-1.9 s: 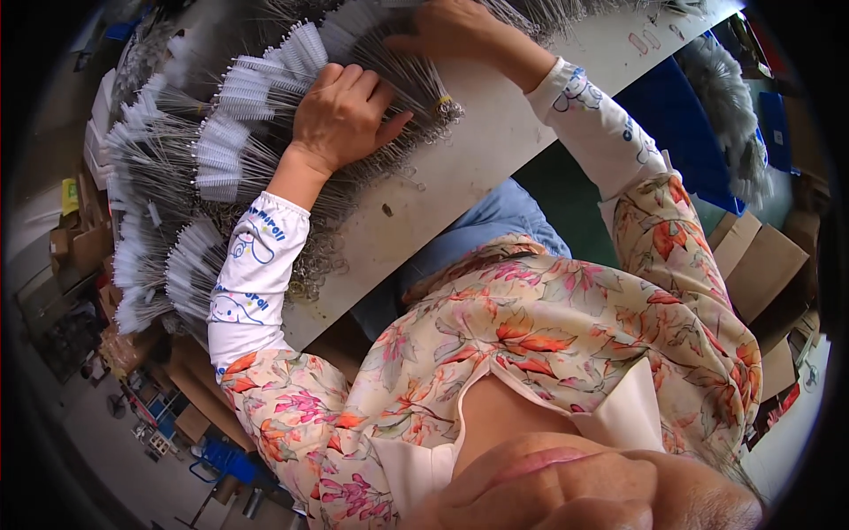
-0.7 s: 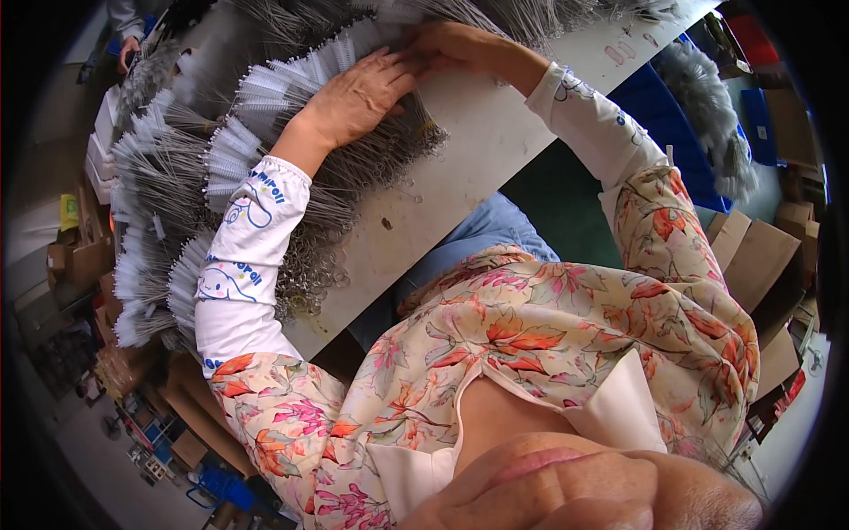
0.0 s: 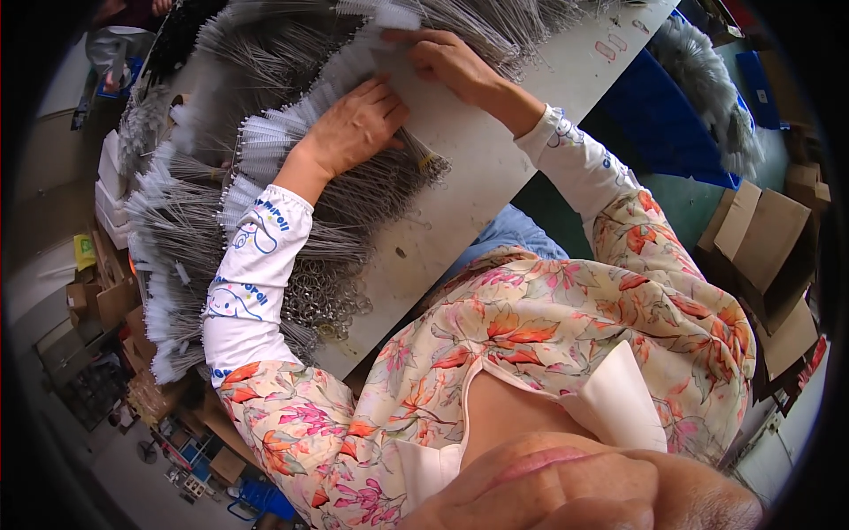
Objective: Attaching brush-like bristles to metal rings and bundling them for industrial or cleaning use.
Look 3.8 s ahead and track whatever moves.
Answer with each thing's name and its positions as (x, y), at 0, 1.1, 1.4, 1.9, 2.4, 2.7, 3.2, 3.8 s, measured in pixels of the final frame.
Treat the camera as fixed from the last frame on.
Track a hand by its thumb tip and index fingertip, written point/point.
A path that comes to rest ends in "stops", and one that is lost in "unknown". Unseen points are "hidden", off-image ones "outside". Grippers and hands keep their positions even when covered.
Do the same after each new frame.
large bunch of white wire brushes: (464, 20) (464, 20) (464, 20) (447, 3) (433, 16) (412, 50) (403, 62) (387, 67)
thin white wire brush: hidden hidden hidden hidden hidden hidden (456, 136) (424, 170)
thin white wire brush: hidden hidden hidden hidden hidden hidden (549, 80) (532, 70)
left hand: (397, 142)/(401, 113) (407, 126)/(406, 97) (406, 105)/(394, 106) (444, 48)/(437, 60) (449, 52)/(441, 55) (432, 94)/(431, 93) (476, 153)/(468, 162) (476, 87)/(468, 51)
right hand: (412, 56)/(385, 41) (416, 52)/(387, 45) (411, 73)/(386, 74) outside outside (462, 37)/(456, 23) (453, 51)/(448, 32) (517, 72)/(515, 61)

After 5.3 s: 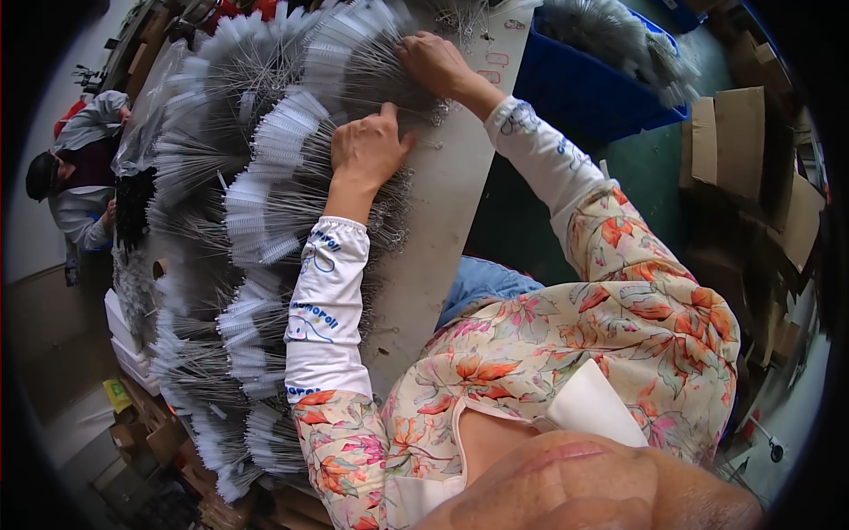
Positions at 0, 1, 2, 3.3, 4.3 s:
loose bunch of white wire brushes: (375, 60) (371, 59) (372, 73) (374, 69) (366, 82)
left hand: (410, 132)/(388, 120) (411, 135)/(391, 124) (412, 129)/(392, 128) (336, 79)/(308, 69) (326, 62)/(305, 57)
right hand: (395, 50)/(407, 52) (479, 1)/(480, 9) (397, 43)/(398, 29) (421, 15)/(425, 14) (378, 51)/(377, 45)

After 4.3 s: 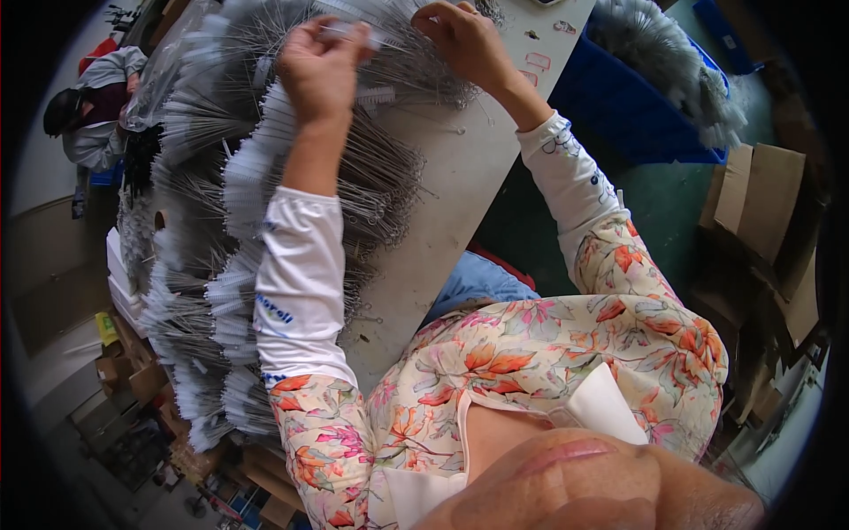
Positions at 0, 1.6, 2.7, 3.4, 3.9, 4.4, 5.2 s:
loose bunch of white wire brushes: (405, 56) (411, 56) hidden hidden (380, 93) (380, 93) hidden
single white wire brush: (342, 32) (327, 242) hidden hidden hidden hidden hidden
left hand: (364, 28)/(343, 18) (337, 251)/(345, 248) (373, 180)/(370, 156) (448, 277)/(445, 269) (443, 270)/(441, 264) (437, 284)/(436, 277) (448, 223)/(450, 226)

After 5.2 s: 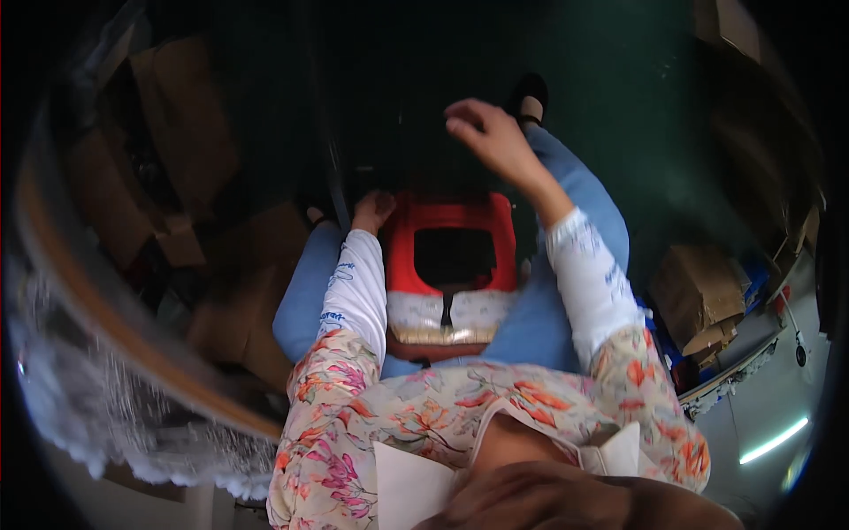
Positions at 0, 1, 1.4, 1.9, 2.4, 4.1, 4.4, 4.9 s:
fan-shaped brush bundle: hidden hidden hidden hidden hidden outside outside (283, 523)
slim banded brush bundle: hidden hidden hidden hidden hidden hidden outside (302, 522)
yellow rubber band: hidden hidden hidden hidden hidden hidden outside (344, 519)
left hand: (360, 187)/(365, 186) outside unknown
right hand: (448, 116)/(447, 103) (477, 30)/(461, 34) (496, 25)/(475, 30) (497, 24)/(471, 31) (494, 15)/(467, 20) outside outside (323, 518)/(313, 518)

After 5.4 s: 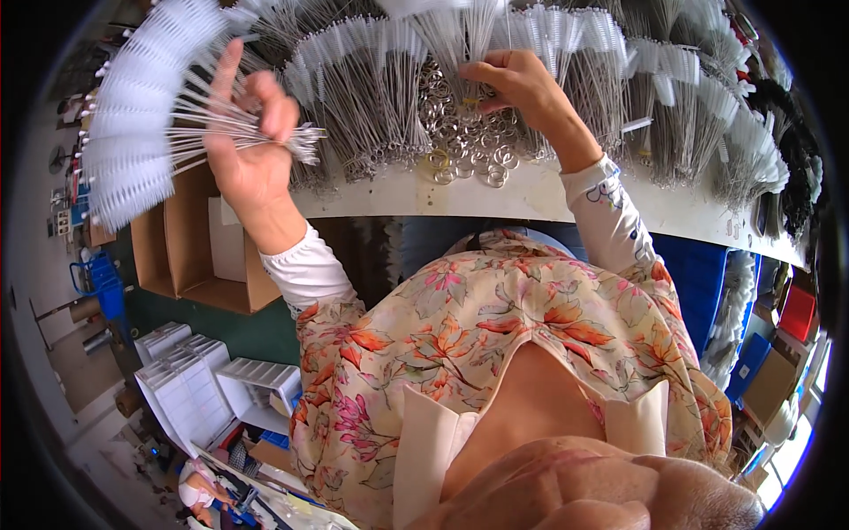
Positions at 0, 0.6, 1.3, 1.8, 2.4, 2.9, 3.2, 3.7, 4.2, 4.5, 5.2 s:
fan-shaped brush bundle: (192, 126) (377, 64) (368, 35) (446, 46) (483, 93) (489, 80) (354, 23) outside hidden hidden hidden
fan-shaped brush bundle: (458, 33) (445, 32) (445, 32) (445, 32) (445, 32) (445, 32) (445, 32) (445, 32) (445, 32) (404, 50) (392, 38)
slim banded brush bundle: (444, 33) hidden hidden hidden hidden hidden hidden hidden (399, 44) stops
yellow rubber band: (288, 138) (393, 112) (447, 136) (478, 140) (476, 156) (505, 147) (485, 158) hidden hidden hidden hidden
yellow rubber band: (470, 102) (452, 102) (423, 104) (423, 104) (423, 104) (423, 104) (423, 104) (423, 104) (423, 104) hidden hidden
left hand: (217, 133)/(238, 45) (339, 22)/(373, 17) (314, 74)/outside (404, 7)/(468, 17) (460, 19)/(534, 33) (462, 9)/(513, 38) outside outside outside (437, 87)/(363, 58) (384, 68)/(350, 17)
right hand: (465, 66)/(470, 80) (459, 99)/(444, 86) (632, 139)/(621, 119) (611, 114)/(613, 95) (523, 180)/(502, 151) (521, 149)/(513, 154) (511, 179)/(505, 174) (544, 173)/(536, 175) (527, 194)/(512, 203) (507, 185)/(499, 194) (460, 115)/(454, 116)

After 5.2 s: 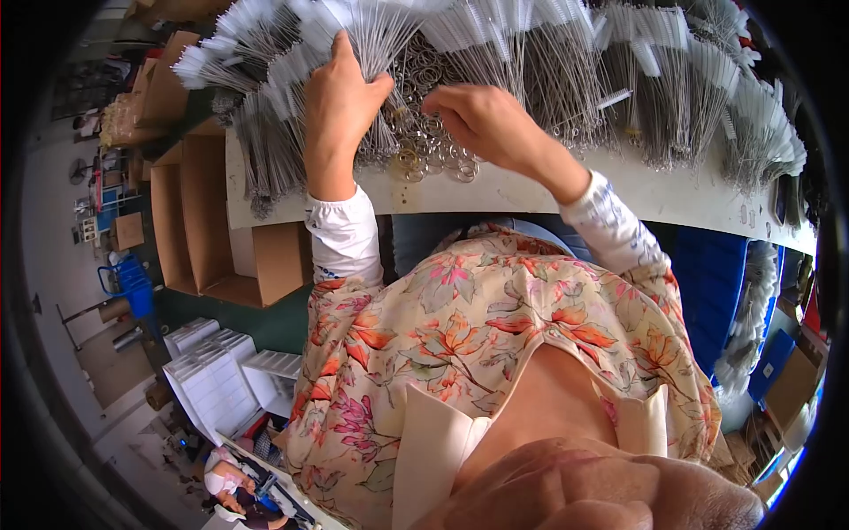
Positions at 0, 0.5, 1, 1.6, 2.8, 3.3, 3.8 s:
fan-shaped brush bundle: (369, 46) (331, 17) (378, 65) (375, 85) (402, 76) (227, 114) outside
yellow rubber band: hidden hidden (389, 150) (420, 156) (456, 118) (645, 209) (561, 160)
single wire-handled brush: hidden hidden (464, 79) (430, 60) hidden hidden hidden
left hand: (370, 73)/(333, 29) (301, 67)/(344, 23) (360, 68)/(389, 32) (398, 52)/(428, 32) (397, 40)/(449, 6) (224, 74)/(240, 83) outside
right hand: (442, 112)/(438, 113) (470, 60)/(469, 62) (443, 76)/(432, 64) (447, 94)/(441, 69) (477, 111)/(462, 112) (679, 215)/(634, 206) (575, 159)/(574, 158)

